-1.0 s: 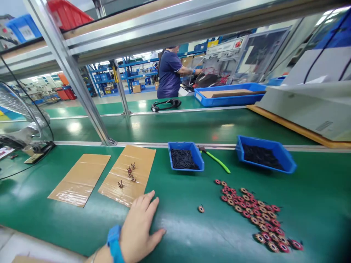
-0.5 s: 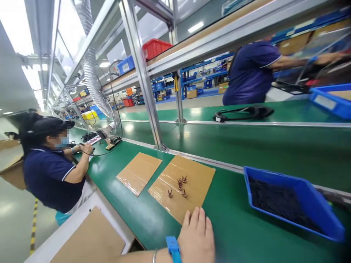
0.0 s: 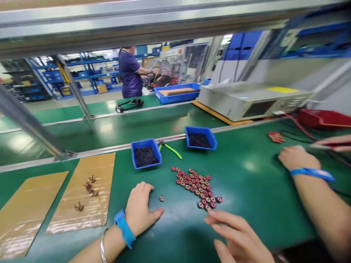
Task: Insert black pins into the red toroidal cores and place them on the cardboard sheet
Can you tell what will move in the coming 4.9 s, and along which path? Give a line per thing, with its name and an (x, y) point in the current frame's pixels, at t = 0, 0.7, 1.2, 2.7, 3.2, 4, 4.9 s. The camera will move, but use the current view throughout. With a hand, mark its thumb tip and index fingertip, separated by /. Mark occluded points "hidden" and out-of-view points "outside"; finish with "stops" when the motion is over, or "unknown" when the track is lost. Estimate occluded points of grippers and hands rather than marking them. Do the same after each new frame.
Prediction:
red toroidal core: (162, 198) (140, 184) (142, 188) (144, 192) (144, 191) (139, 187) (140, 186)
left hand: (161, 211)/(154, 193) (142, 186)/(140, 183) (145, 190)/(141, 189) (147, 194)/(142, 193) (146, 192)/(141, 193) (138, 187)/(137, 187) (140, 184)/(138, 185)
right hand: (219, 238)/(214, 230) (148, 190)/(146, 186) (144, 184)/(145, 187) (147, 189)/(148, 187) (140, 157)/(139, 154) (143, 155)/(142, 157) (150, 179)/(148, 180)

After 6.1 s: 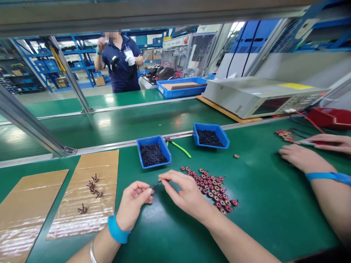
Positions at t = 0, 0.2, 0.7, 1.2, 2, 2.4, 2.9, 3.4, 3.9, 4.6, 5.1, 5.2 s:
red toroidal core: (152, 190) (151, 190) (151, 190) (150, 189) (145, 185) (145, 187) (147, 188) (147, 189) (147, 189) (146, 187) (131, 191) (107, 203)
black pin: (157, 183) (157, 184) (155, 187) (153, 184) (146, 182) (147, 183) (149, 185) (148, 186) (149, 186) (147, 183) (130, 186) hidden
black pin: hidden hidden hidden hidden hidden (155, 184) (156, 186) (154, 186) (154, 187) (149, 184) (132, 186) hidden
left hand: (153, 189)/(149, 188) (152, 190)/(148, 189) (153, 191)/(148, 190) (150, 188)/(148, 187) (143, 182)/(147, 184) (144, 183)/(151, 186) (146, 183)/(152, 187) (146, 184)/(152, 187) (146, 184)/(152, 187) (145, 182)/(148, 186) (130, 195)/(128, 187) (107, 210)/(104, 201)
right hand: (165, 183)/(159, 179) (165, 183)/(160, 181) (162, 186)/(158, 185) (162, 190)/(158, 181) (148, 152)/(149, 154) (159, 183)/(159, 186) (158, 181)/(158, 185) (157, 181)/(158, 185) (157, 181)/(158, 186) (153, 190)/(149, 179) (156, 187)/(154, 173) (157, 188)/(155, 174)

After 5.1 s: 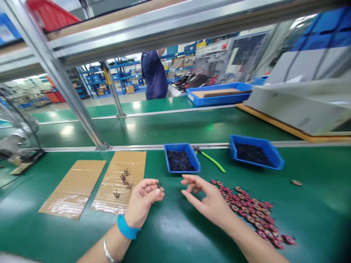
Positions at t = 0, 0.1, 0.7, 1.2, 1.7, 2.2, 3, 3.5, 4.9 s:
red toroidal core: (159, 188) (139, 193) (120, 185) (121, 181) hidden hidden hidden hidden hidden
pile of red toroidal cores: (252, 210) (252, 210) (252, 210) (252, 210) (252, 210) (252, 210) (213, 197) (180, 188) (180, 188)
left hand: (159, 190)/(156, 184) (139, 198)/(135, 191) (120, 188)/(119, 187) (122, 185)/(120, 182) (122, 189)/(114, 181) (230, 241)/(206, 176) (211, 224)/(208, 172) (162, 216)/(163, 179) (167, 192)/(163, 189)
right hand: (183, 191)/(182, 177) (185, 192)/(183, 178) (189, 191)/(187, 181) (188, 192)/(187, 183) (248, 189)/(246, 176) (290, 261)/(310, 206) (216, 232)/(220, 176) (204, 186)/(207, 168) (178, 182)/(175, 184)

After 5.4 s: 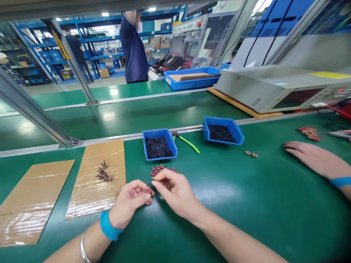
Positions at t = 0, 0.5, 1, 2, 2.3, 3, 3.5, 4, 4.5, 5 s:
red toroidal core: (151, 192) (147, 191) (148, 193) (147, 191) (147, 191) (149, 193) (143, 185) stops
left hand: (152, 194)/(148, 191) (151, 194)/(146, 191) (152, 197)/(146, 192) (146, 189)/(148, 188) (147, 190)/(148, 188) (150, 198)/(147, 191) (146, 189)/(141, 185) stops
right hand: (154, 182)/(155, 183) (155, 189)/(156, 190) (155, 196)/(157, 197) (166, 186)/(162, 183) (164, 187)/(161, 186) (158, 183)/(157, 184) (162, 182)/(154, 176) (158, 183)/(153, 176) stops

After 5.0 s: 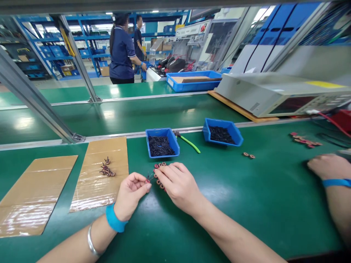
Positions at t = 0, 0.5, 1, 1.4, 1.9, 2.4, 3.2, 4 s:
right hand: (161, 178)/(156, 172) (159, 179)/(156, 174) (159, 183)/(158, 182) (161, 179)/(164, 181) (165, 170)/(164, 171) (157, 172)/(157, 173) (158, 171)/(157, 176) (161, 178)/(154, 172)

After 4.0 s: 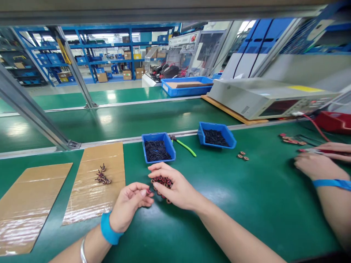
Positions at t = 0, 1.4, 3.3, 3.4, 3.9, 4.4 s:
red toroidal core: (149, 192) (148, 191) hidden hidden (150, 184) (150, 185)
left hand: (148, 190)/(149, 189) (146, 188)/(151, 190) (149, 188)/(148, 179) (151, 186)/(151, 180) (150, 182)/(152, 182) (149, 181)/(153, 183)
right hand: (157, 184)/(150, 178) (156, 190)/(153, 185) (157, 148)/(157, 145) (161, 151)/(162, 149) (156, 173)/(156, 173) (155, 173)/(154, 173)

